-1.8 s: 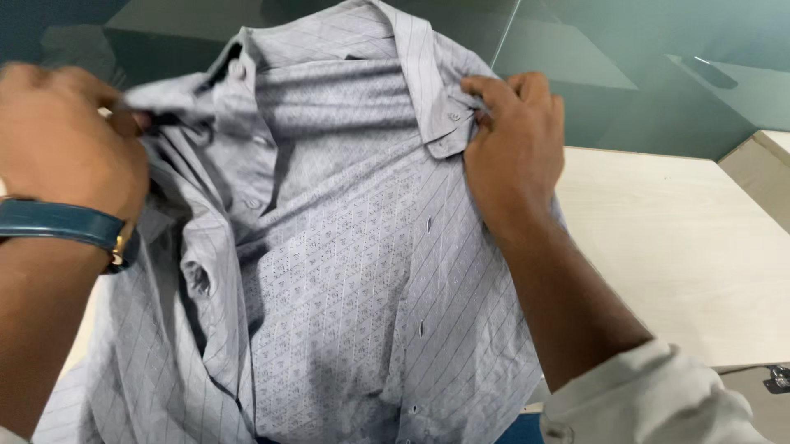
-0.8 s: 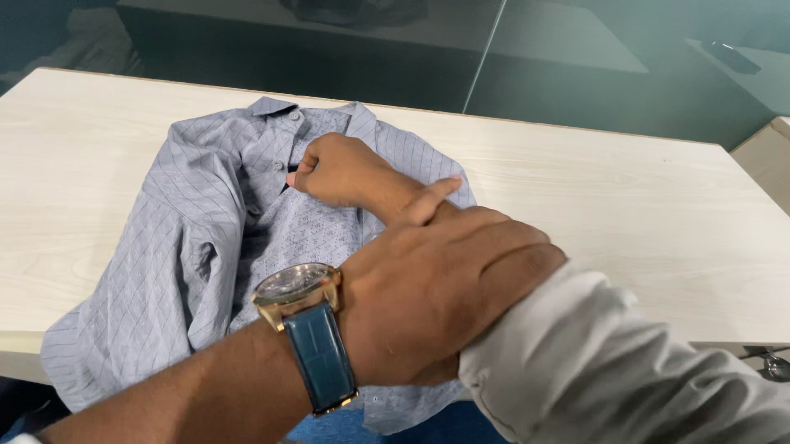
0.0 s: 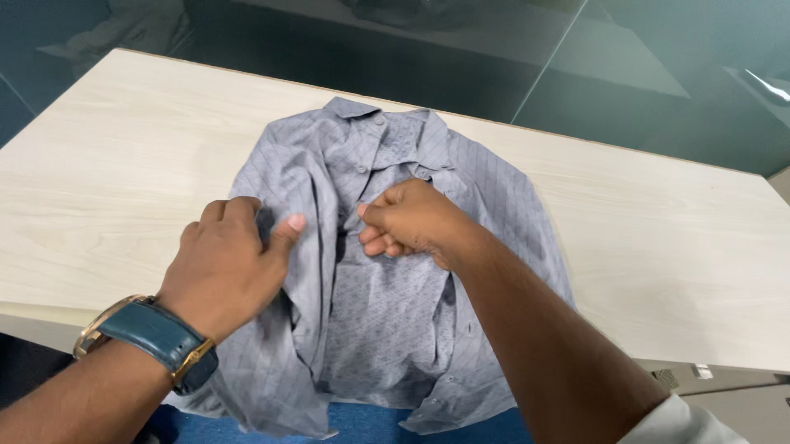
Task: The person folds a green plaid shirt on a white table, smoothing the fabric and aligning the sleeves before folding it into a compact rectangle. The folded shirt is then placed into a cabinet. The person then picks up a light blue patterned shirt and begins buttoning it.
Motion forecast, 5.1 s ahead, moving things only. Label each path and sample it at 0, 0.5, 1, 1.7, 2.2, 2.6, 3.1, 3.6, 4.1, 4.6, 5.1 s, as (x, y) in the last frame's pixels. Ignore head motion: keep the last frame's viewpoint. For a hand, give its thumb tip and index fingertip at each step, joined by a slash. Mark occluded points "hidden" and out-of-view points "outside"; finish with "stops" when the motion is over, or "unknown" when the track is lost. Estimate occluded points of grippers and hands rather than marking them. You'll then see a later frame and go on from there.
light blue patterned shirt: (364, 265) (359, 270) (355, 279) (373, 302) (359, 309) (362, 335) (391, 322) (402, 276) (406, 235) (402, 236) (393, 251)
left hand: (300, 223)/(253, 213) (232, 248)/(220, 258) (252, 316)/(211, 334) (177, 317)/(169, 307) (199, 244)/(187, 259) (241, 268)/(186, 276) (313, 261)/(230, 208) (304, 203)/(222, 156) (338, 172)/(329, 155) (381, 163)/(383, 156) (390, 165)/(377, 164)
right hand: (361, 208)/(365, 224) (329, 237)/(333, 248) (340, 227)/(326, 241) (380, 244)/(377, 246) (431, 261)/(416, 263) (387, 312)/(401, 294) (424, 271)/(471, 240) (434, 210)/(471, 182) (456, 182)/(444, 168) (474, 181)/(459, 168) (453, 165)/(426, 155)

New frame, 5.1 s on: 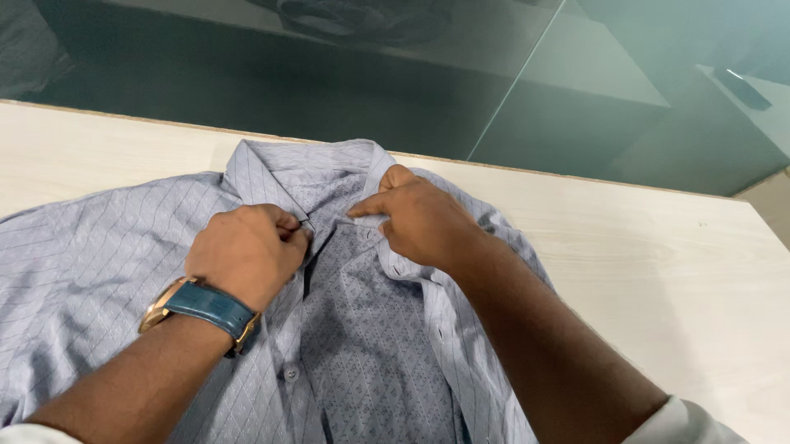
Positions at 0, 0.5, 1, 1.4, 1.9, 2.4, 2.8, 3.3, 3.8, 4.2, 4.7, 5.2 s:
light blue patterned shirt: (309, 352) (310, 354) (309, 345) (308, 340) (307, 340) (305, 340) (307, 338) (311, 338) (310, 339) (305, 338) (305, 338) (323, 334)
left hand: (304, 234)/(291, 231) (302, 209)/(304, 211) (315, 228)/(317, 231) (325, 236)/(326, 233) (325, 237)/(328, 236) (322, 230)/(325, 236) (319, 230)/(323, 229) (318, 227)/(304, 212) (322, 227)/(309, 216) (317, 228)/(304, 228) (316, 253)/(302, 268) (337, 278)/(327, 285)
right hand: (388, 229)/(352, 217) (374, 200)/(382, 188) (358, 228)/(385, 207) (347, 231)/(368, 219) (340, 241)/(357, 232) (338, 237)/(358, 216) (331, 239)/(359, 208) (332, 238)/(362, 207) (340, 235)/(364, 210) (337, 237)/(359, 214) (368, 267)/(369, 258) (365, 278)/(381, 258)

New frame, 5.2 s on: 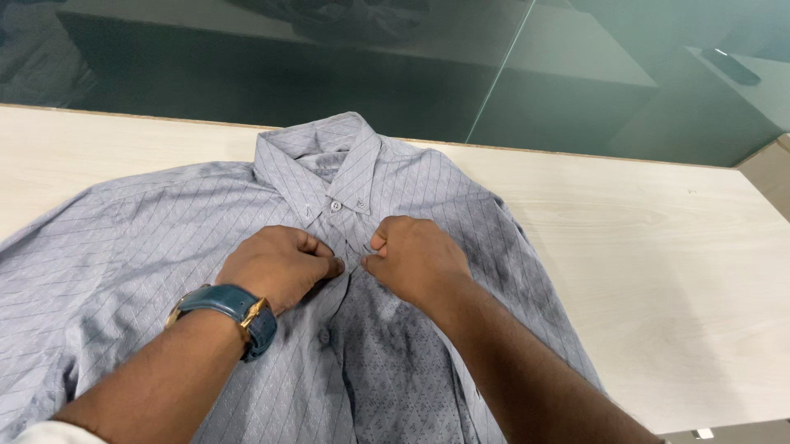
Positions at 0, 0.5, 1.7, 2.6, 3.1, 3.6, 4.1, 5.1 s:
light blue patterned shirt: (327, 321) (336, 321) (331, 322) (334, 322) (336, 323) (331, 328) (327, 331) (357, 324)
left hand: (338, 266)/(329, 274) (332, 260)/(332, 261) (329, 265)/(331, 265) (327, 267)/(333, 262) (327, 265)/(333, 261) (325, 258)/(326, 262) (317, 265)/(308, 252) (356, 347)/(339, 346)
right hand: (365, 265)/(380, 247) (367, 266)/(393, 249) (371, 274)/(389, 250) (373, 250)/(380, 244) (345, 262)/(351, 252) (337, 262)/(335, 269) (336, 270)/(338, 270) (393, 339)/(416, 315)

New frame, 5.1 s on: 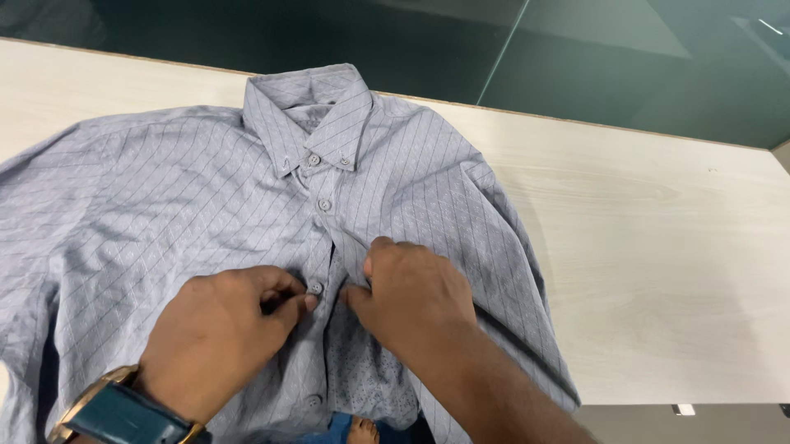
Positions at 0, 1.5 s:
light blue patterned shirt: (315, 277) (298, 281)
left hand: (310, 300)/(296, 298) (302, 288)/(316, 303)
right hand: (349, 295)/(377, 273) (315, 294)/(317, 278)

